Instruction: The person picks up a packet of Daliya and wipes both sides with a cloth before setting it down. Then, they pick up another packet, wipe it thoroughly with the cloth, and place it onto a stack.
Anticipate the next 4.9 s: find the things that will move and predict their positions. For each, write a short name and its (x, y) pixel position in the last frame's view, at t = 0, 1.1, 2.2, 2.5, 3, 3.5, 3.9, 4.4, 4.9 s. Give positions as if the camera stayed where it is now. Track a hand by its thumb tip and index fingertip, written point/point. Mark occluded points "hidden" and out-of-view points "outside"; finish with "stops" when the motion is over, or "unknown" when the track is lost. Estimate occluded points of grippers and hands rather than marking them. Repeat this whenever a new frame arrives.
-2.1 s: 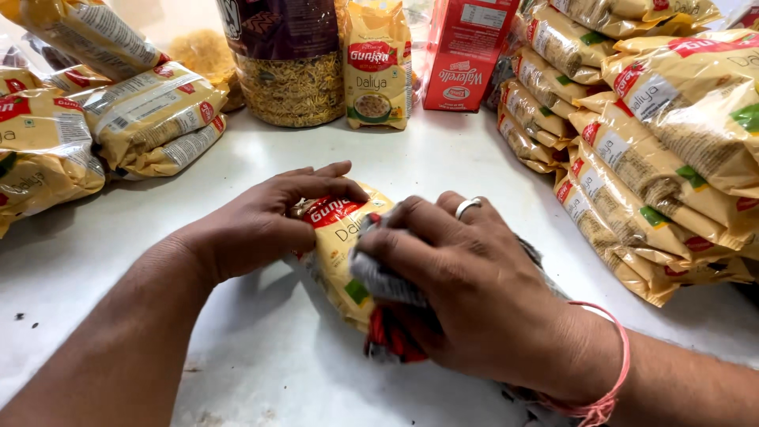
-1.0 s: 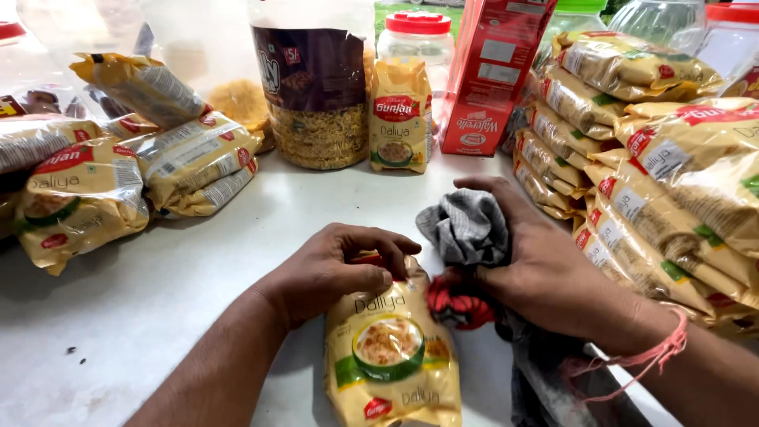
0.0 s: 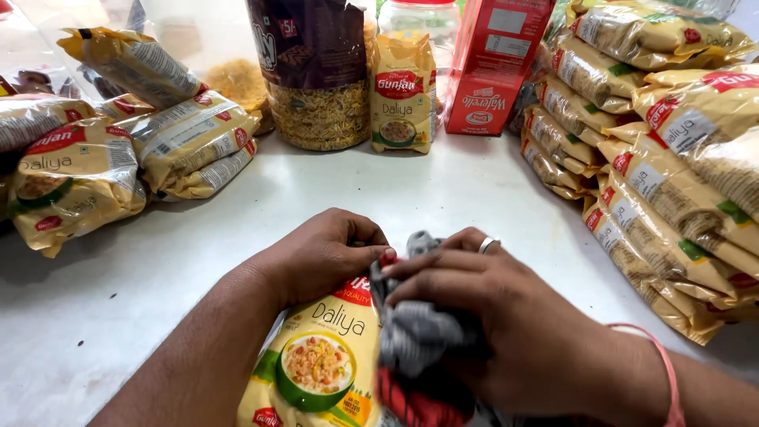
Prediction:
yellow Daliya packet: (323, 356) (324, 352) (329, 356) (321, 360) (315, 360) (350, 331) (331, 346) (434, 294) (444, 286)
grey cloth with red flower pattern: (421, 338) (414, 395) outside (401, 398) (387, 405) outside (422, 314) (502, 242) (510, 302)
left hand: (390, 256)/(386, 269) (391, 258)/(386, 273) (389, 268)/(384, 282) (389, 271)/(386, 281) (387, 266)/(386, 278) (350, 249)/(355, 255) (363, 215)/(357, 237) (376, 176)/(419, 193) (392, 202)/(399, 206)
right hand: (429, 369)/(389, 317) outside/(387, 401) outside/(352, 390) (441, 416)/(376, 336) (437, 404)/(374, 319) (434, 426)/(368, 343) (441, 284)/(430, 254) (481, 225)/(477, 189) (446, 256)/(451, 219)

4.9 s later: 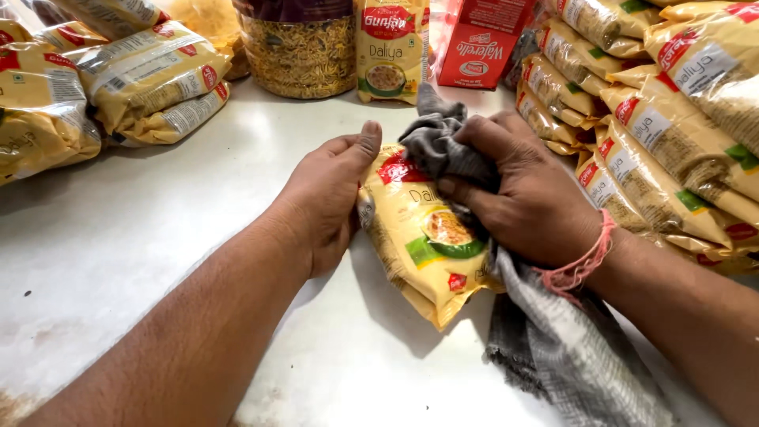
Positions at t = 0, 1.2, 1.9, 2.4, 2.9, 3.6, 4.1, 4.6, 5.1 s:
yellow Daliya packet: (433, 231) (460, 137) (461, 166) (462, 242) (463, 190) (403, 151) (415, 207) (424, 184) (449, 204)
grey cloth with red flower pattern: (504, 243) (496, 234) (512, 217) (500, 181) (528, 200) (468, 278) (490, 229) (474, 228) (503, 225)
left hand: (378, 136)/(385, 145) (460, 138)/(433, 62) (447, 146)/(443, 102) (454, 153)/(451, 120) (452, 152)/(451, 105) (365, 106)/(360, 75) (405, 147)/(403, 104) (408, 142)/(415, 111) (444, 162)/(449, 124)
right hand: (436, 195)/(443, 154) (493, 146)/(499, 109) (527, 141)/(559, 106) (481, 175)/(501, 125) (510, 133)/(530, 90) (485, 267)/(434, 195) (476, 196)/(492, 146) (455, 205)/(459, 183) (482, 158)/(487, 151)

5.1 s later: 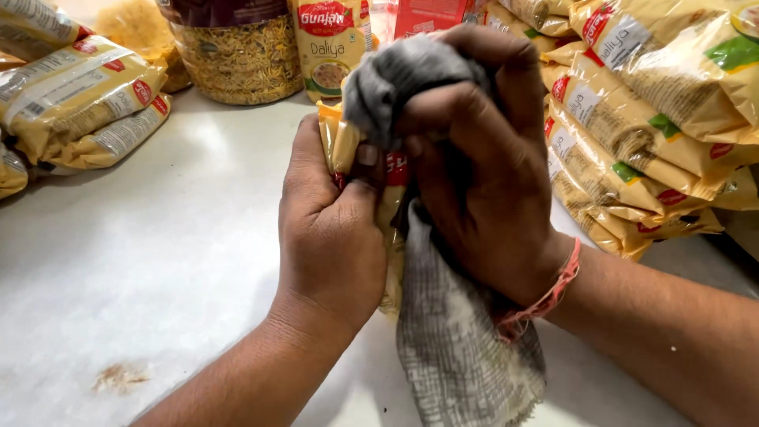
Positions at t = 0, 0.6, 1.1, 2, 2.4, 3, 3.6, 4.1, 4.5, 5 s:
yellow Daliya packet: (385, 196) (386, 203) (337, 178) (374, 198) (321, 150) (382, 199) (357, 212) (343, 231) (317, 275) (421, 161)
grey cloth with red flower pattern: (433, 213) (425, 221) (398, 259) (432, 210) (426, 234) (539, 264) (404, 199) (337, 187) (333, 189) (325, 257)
left hand: (374, 153)/(374, 113) (376, 152)/(375, 115) (290, 129)/(301, 103) (333, 132)/(343, 106) (264, 96)/(277, 75) (300, 119)/(326, 114) (311, 113)/(351, 102) (329, 134)/(410, 163) (329, 120)/(418, 149) (342, 128)/(400, 137)
right hand: (406, 146)/(405, 138) (411, 136)/(403, 134) (376, 221)/(361, 214) (399, 155)/(394, 137) (391, 188)/(382, 159) (413, 122)/(395, 105) (381, 207)/(378, 113) (344, 267)/(335, 207) (358, 272)/(337, 224) (345, 347)/(327, 345)

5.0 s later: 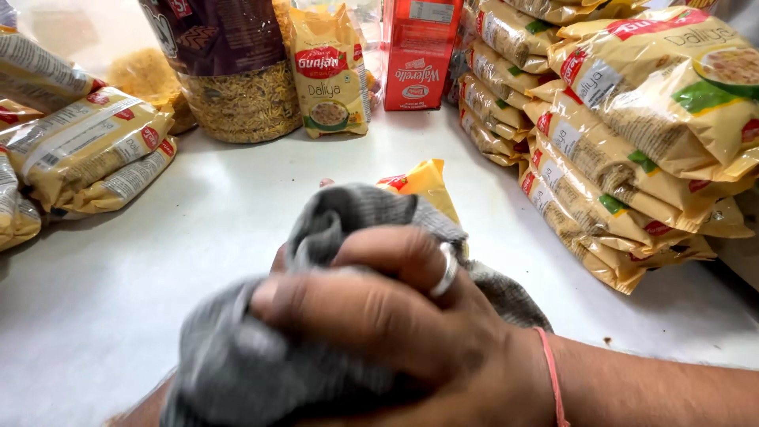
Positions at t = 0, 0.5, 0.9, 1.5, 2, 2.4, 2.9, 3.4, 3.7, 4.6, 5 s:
yellow Daliya packet: (409, 208) (400, 202) (406, 192) (428, 167) (334, 301) (332, 312) (354, 262) (347, 253) (307, 224) (313, 226) (375, 159)
grey cloth with red flower pattern: (320, 314) (319, 309) (309, 297) (309, 294) (361, 255) (344, 256) (414, 237) (461, 248) (449, 280) (357, 258) (304, 311)
left hand: (335, 181)/(388, 187) (338, 172)/(393, 185) (339, 184)/(384, 187) (355, 188)/(399, 195) (349, 176)/(403, 200) (344, 171)/(404, 197) (326, 168)/(410, 188) (257, 180)/(342, 158) (246, 166)/(318, 146) (258, 169)/(310, 147) (365, 209)/(385, 192)
right hand: (340, 401)/(323, 401) (349, 403)/(301, 401) (340, 409)/(294, 396) (347, 360)/(308, 291) (367, 270)/(347, 209) (368, 282)/(342, 219) (374, 211)/(387, 123) (414, 180)/(380, 182) (427, 171)/(389, 177) (340, 289)/(348, 182) (351, 292)/(349, 183)

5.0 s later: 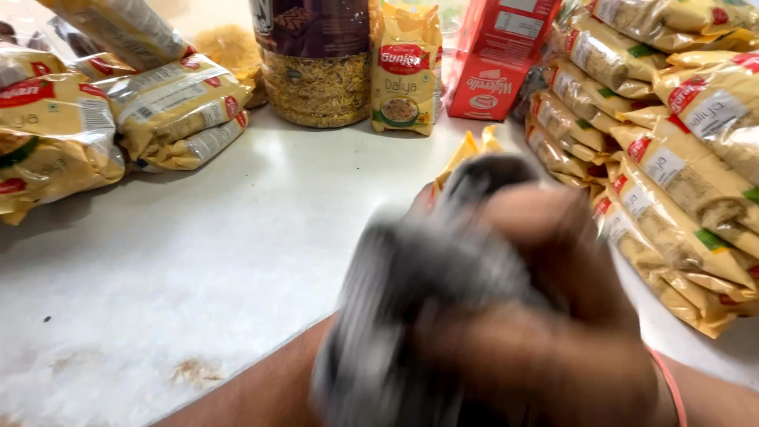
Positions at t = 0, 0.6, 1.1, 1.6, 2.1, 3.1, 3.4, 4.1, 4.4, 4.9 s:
yellow Daliya packet: (463, 160) (473, 308) (481, 286) (463, 271) (466, 273) (430, 256) (519, 313) (461, 305) (415, 350) (431, 335)
grey cloth with red flower pattern: (427, 291) (499, 259) (539, 233) (523, 225) (523, 223) (491, 251) (590, 262) (537, 302) (433, 258) (496, 285)
left hand: (445, 208)/(465, 194) (499, 218)/(520, 207) (454, 193)/(504, 209) (421, 170)/(507, 194) (418, 172)/(508, 171) (424, 179)/(482, 174) (520, 226)/(523, 197) (449, 196)/(493, 204) (450, 207)/(510, 227) (442, 196)/(505, 214)
right hand: (478, 279)/(491, 173) (486, 283)/(462, 202) (520, 178)/(510, 136) (505, 195)/(513, 142) (510, 214)/(515, 152) (491, 258)/(514, 166) (549, 166)/(537, 140) (502, 218)/(510, 143) (487, 338)/(518, 203) (508, 240)/(524, 164)

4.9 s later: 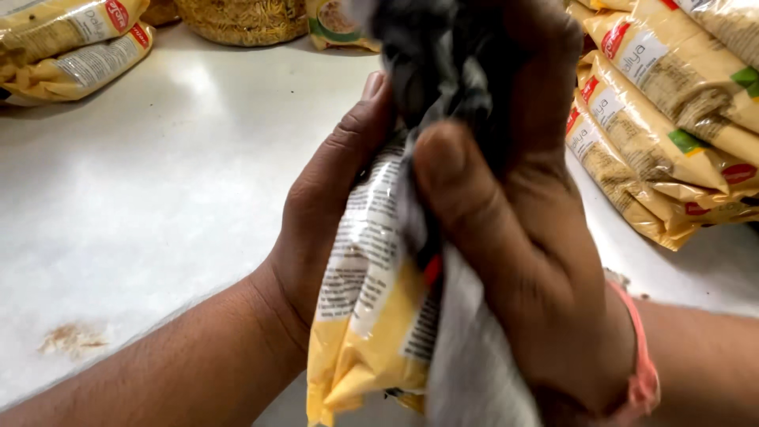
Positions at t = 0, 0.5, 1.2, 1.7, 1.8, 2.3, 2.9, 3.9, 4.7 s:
yellow Daliya packet: (370, 267) (340, 258) (319, 266) (371, 236) (367, 236) (379, 233) (391, 196) (415, 103) (416, 80)
grey cloth with red flower pattern: (445, 190) (417, 194) (340, 147) (486, 117) (489, 109) (497, 129) (485, 97) (343, 193) (356, 174)
left hand: (376, 76)/(464, 104) (350, 77)/(436, 98) (332, 63)/(414, 71) (343, 55)/(440, 95) (347, 58)/(443, 91) (343, 67)/(424, 111) (403, 94)/(438, 119) (349, 96)/(386, 92) (318, 125)/(345, 127)
right hand: (458, 116)/outside (436, 88)/outside (372, 218)/(375, 45) (449, 57)/(455, 21) (446, 55)/(455, 20) (467, 76)/(426, 44) (447, 73)/(458, 29) (375, 307)/(285, 213) (393, 277)/(294, 166)

